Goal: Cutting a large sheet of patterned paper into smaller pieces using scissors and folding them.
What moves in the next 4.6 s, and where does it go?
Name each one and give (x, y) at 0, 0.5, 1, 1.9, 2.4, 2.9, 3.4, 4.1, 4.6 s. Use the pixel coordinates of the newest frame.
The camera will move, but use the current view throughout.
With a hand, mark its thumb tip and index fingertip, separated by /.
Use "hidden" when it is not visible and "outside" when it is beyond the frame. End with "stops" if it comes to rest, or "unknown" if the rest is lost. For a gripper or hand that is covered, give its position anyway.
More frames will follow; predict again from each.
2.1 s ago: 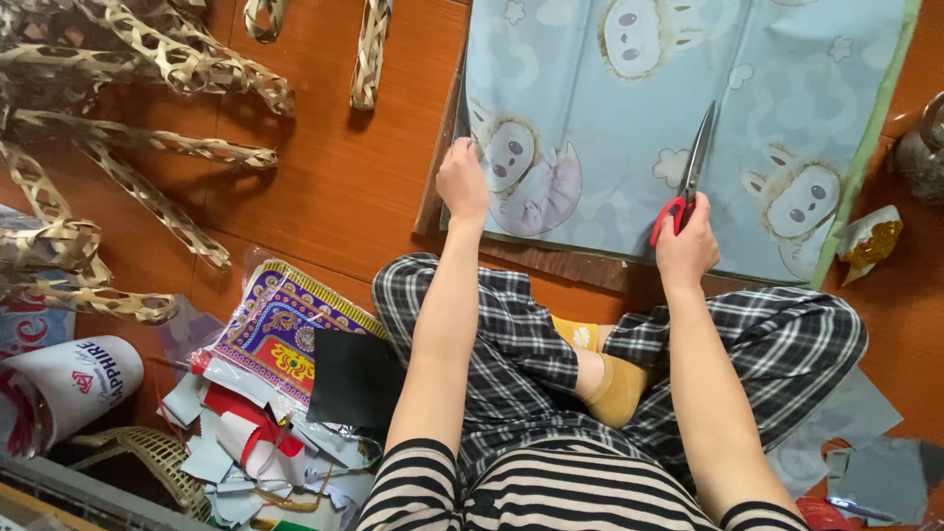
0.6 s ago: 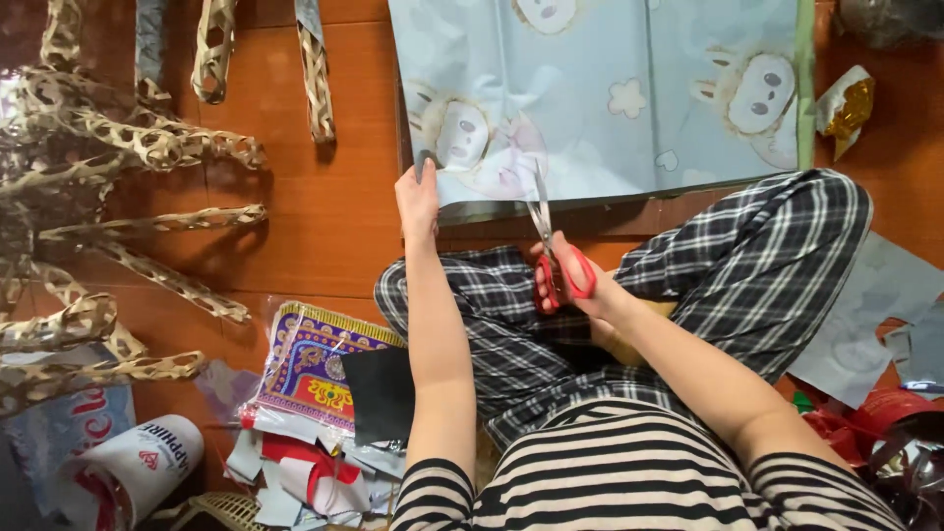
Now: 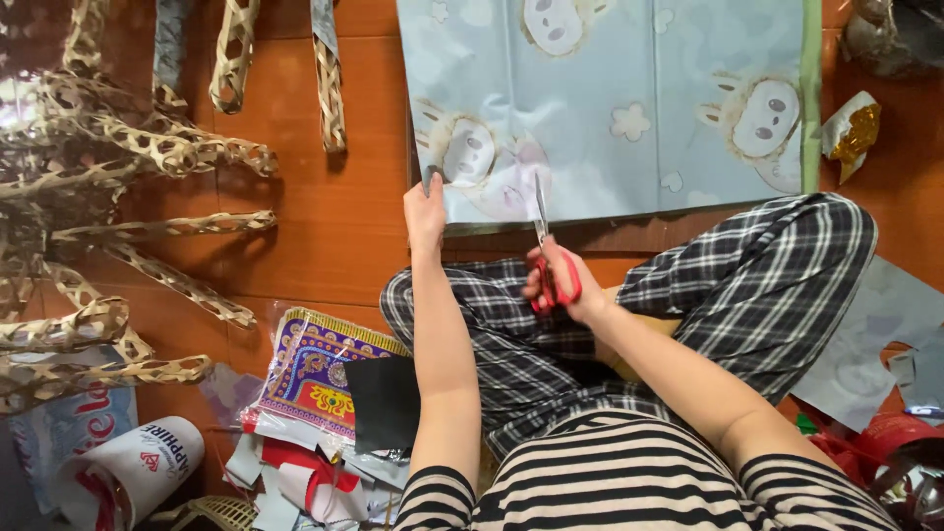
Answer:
red-handled scissors: (546, 248) (548, 231) (545, 185) (549, 143) (551, 165) (562, 164) (564, 140) (560, 93) (561, 69)
large blue patterned paper sheet: (605, 96) (582, 63) (530, 102) (501, 118) (527, 113) (540, 73) (570, 31) outside outside
left hand: (437, 175)/(446, 196) (440, 170)/(444, 191) (454, 166)/(459, 179) (460, 169)/(460, 172) (461, 156)/(451, 153) (469, 183)/(460, 177) (467, 182)/(460, 173) (458, 180)/(458, 166) (459, 168)/(455, 166)
right hand: (545, 236)/(530, 255) (546, 217)/(534, 237) (531, 177)/(531, 198) (531, 144)/(549, 171) (534, 164)/(551, 192) (553, 164)/(552, 184) (547, 139)/(551, 162) (546, 88)/(547, 122) (543, 64)/(549, 98)

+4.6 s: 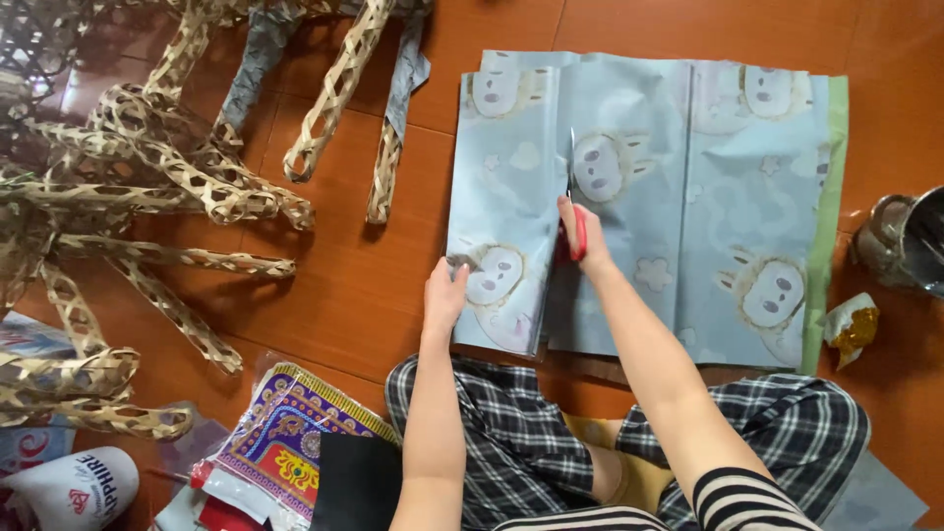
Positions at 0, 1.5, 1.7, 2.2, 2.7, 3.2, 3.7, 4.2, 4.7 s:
red-handled scissors: (572, 204) (576, 137) (576, 146) (662, 327) (592, 345) (668, 274) (695, 266) (685, 258) (687, 266)
large blue patterned paper sheet: (643, 209) (625, 216) (646, 245) (628, 355) stops
folded blue patterned paper pieces: hidden hidden hidden (454, 268) (452, 368) (506, 375) (496, 380) stops
left hand: (468, 266)/(463, 260) (474, 286)/(469, 287) (473, 277)/(467, 276) (455, 262)/(457, 253) (509, 316)/(509, 302) (529, 342)/(534, 334) outside outside outside
right hand: (559, 196)/(556, 222) (557, 133)/(570, 158) (560, 145)/(568, 165) (661, 318)/(640, 331) (565, 342)/(579, 350) (634, 291)/(658, 270) (676, 257)/(689, 248) (661, 259)/(674, 250) (665, 267)/(678, 257)

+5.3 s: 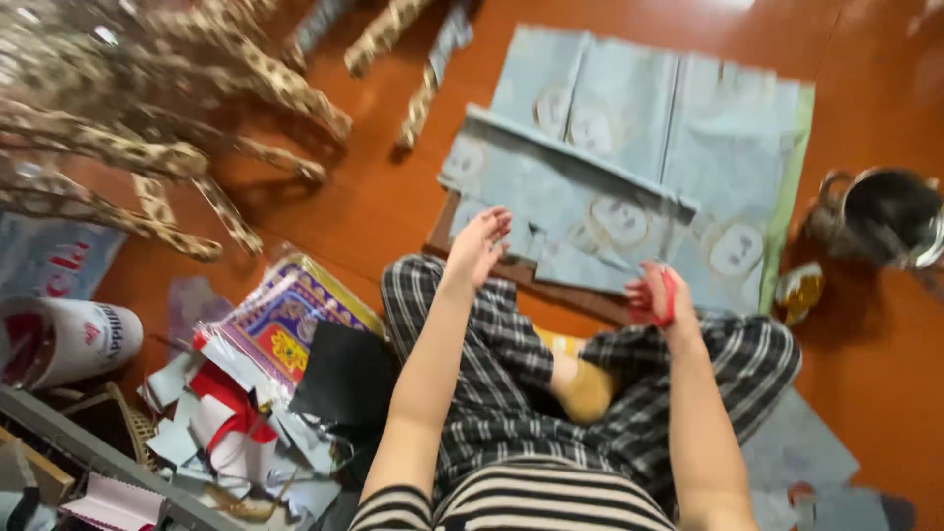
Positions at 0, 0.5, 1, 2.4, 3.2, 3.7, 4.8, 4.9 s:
red-handled scissors: (658, 292) (578, 343) (571, 322) (563, 271) (564, 263) (562, 248) (656, 280) (659, 283)
folded blue patterned paper pieces: (568, 192) (571, 207) (569, 216) (565, 234) (567, 238) (566, 238) (588, 259) (589, 258)
left hand: (494, 218)/(501, 206) (523, 238)/(520, 243) (541, 241)/(529, 242) (547, 260)/(537, 272) (549, 258)/(542, 268) (546, 259)/(535, 271) (572, 245)/(583, 208) (574, 236)/(589, 202)
right hand: (650, 262)/(642, 262) (589, 333)/(561, 341) (572, 318)/(553, 320) (548, 266)/(544, 280) (554, 247)/(547, 265) (548, 240)/(548, 258) (636, 279)/(643, 285) (638, 281)/(642, 284)

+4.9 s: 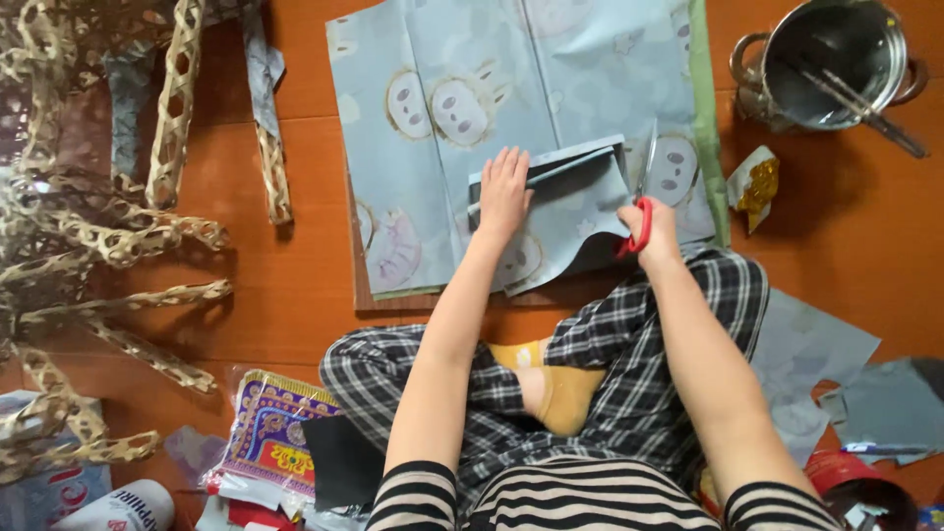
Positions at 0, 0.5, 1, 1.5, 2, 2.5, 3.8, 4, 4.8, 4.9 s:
red-handled scissors: (643, 202) (639, 203) (651, 180) (645, 207) (591, 217) (564, 225) (542, 309) (541, 311) (543, 267) (541, 263)
large blue patterned paper sheet: (558, 103) (558, 103) (558, 103) (558, 103) (556, 129) (500, 141) (526, 174) stops
folded blue patterned paper pieces: (553, 214) (553, 224) (375, 232) (275, 353) (300, 365) stops
left hand: (530, 193)/(526, 151) (537, 185)/(534, 168) (345, 246)/(344, 245) (299, 311)/(268, 309) (512, 215)/(492, 217) (416, 222)/(416, 232) (501, 271)/(495, 274) (498, 266)/(494, 268) (514, 274)/(496, 274) (516, 280)/(499, 280)
right hand: (618, 209)/(625, 211) (617, 217)/(629, 211) (633, 178)/(642, 180) (622, 209)/(632, 202) (584, 235)/(598, 205) (567, 240)/(568, 218) (538, 305)/(527, 317) (536, 312)/(528, 322) (534, 256)/(529, 277) (530, 250)/(533, 276)

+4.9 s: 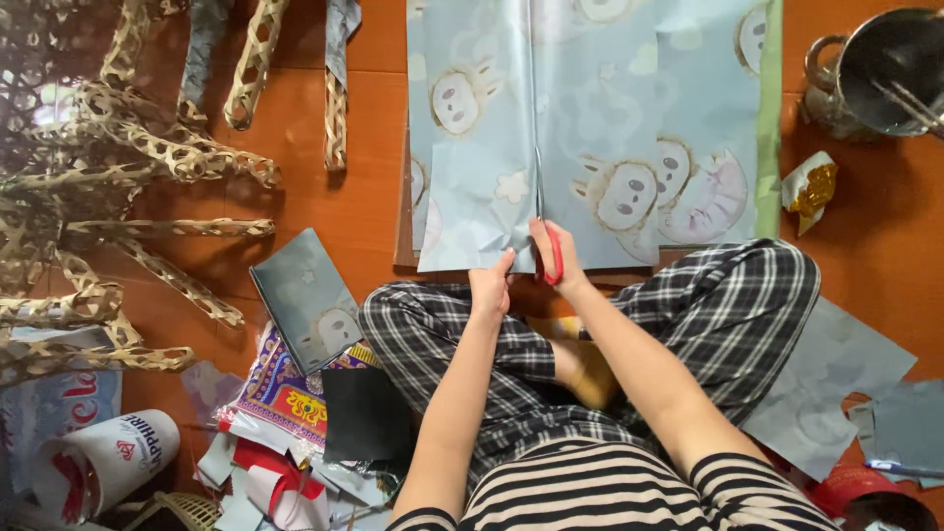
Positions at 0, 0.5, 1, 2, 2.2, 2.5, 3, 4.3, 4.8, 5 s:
red-handled scissors: (544, 229) (553, 195) (562, 156) (569, 108) (571, 91) (564, 72) (564, 48) (721, 180) (720, 194) (725, 201)
large blue patterned paper sheet: (543, 125) (549, 132) (551, 124) (544, 119) (539, 119) (547, 118) (558, 111) (651, 205) stops
long blue patterned paper strip: hidden hidden hidden hidden hidden hidden hidden (575, 172) (584, 153) (583, 140)
left hand: (518, 246)/(500, 246) (531, 252)/(512, 252) (539, 251)/(521, 250) (539, 256)/(527, 265) (533, 251)/(532, 270) (549, 251)/(542, 259) (559, 269)/(565, 278) (496, 195)/(487, 187) (474, 206)/(462, 202) (461, 204)/(447, 201)
right hand: (535, 214)/(535, 241) (540, 184)/(545, 209) (547, 153)/(551, 170) (549, 103)/(561, 124) (555, 85)/(561, 116) (541, 70)/(561, 93) (546, 43)/(565, 73) (710, 170)/(707, 188) (740, 182)/(709, 180) (714, 187)/(707, 193)

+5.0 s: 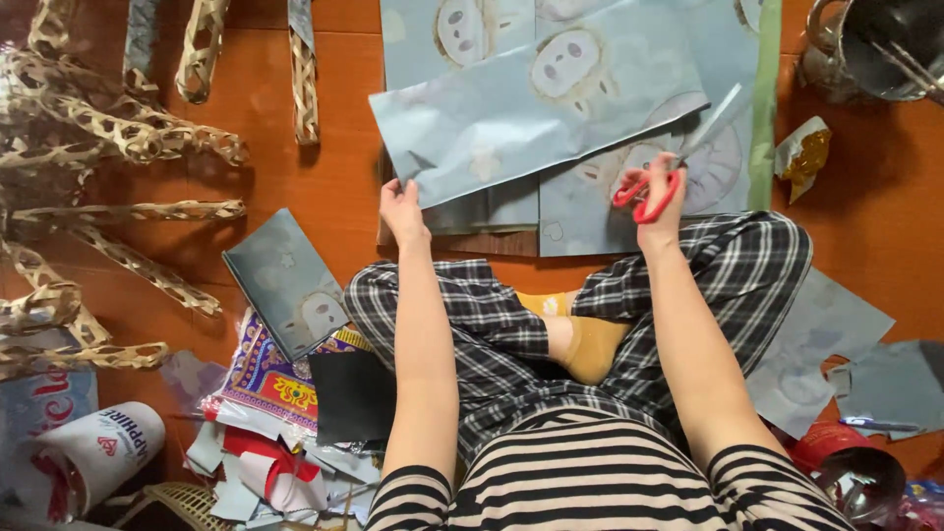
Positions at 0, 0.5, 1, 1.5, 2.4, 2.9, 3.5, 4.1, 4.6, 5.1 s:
red-handled scissors: (676, 167) (579, 198) (592, 184) (580, 185) (627, 155) (657, 149) (658, 151) (594, 172) (595, 160) (540, 253)
large blue patterned paper sheet: (605, 184) (605, 184) (605, 184) (605, 184) (605, 184) (605, 184) (605, 184) (556, 99) (528, 64) (487, 122)
long blue patterned paper strip: (538, 106) (520, 98) (513, 86) (517, 85) (374, 327) (317, 404) (274, 410) (261, 402) stops
left hand: (415, 175)/(400, 172) (402, 171)/(387, 169) (421, 147)/(408, 157) (441, 155)/(436, 157) (281, 359)/(280, 352) (196, 449)/(207, 449) (166, 406)/(118, 430) (504, 126)/(500, 118) (459, 113)/(460, 118) (482, 185)/(476, 197)
right hand: (665, 152)/(659, 159) (567, 206)/(575, 198) (578, 193)/(585, 185) (569, 194)/(575, 187) (613, 145)/(614, 151) (643, 150)/(649, 154) (639, 155)/(644, 147) (593, 193)/(604, 176) (587, 171)/(599, 161) (547, 239)/(529, 276)

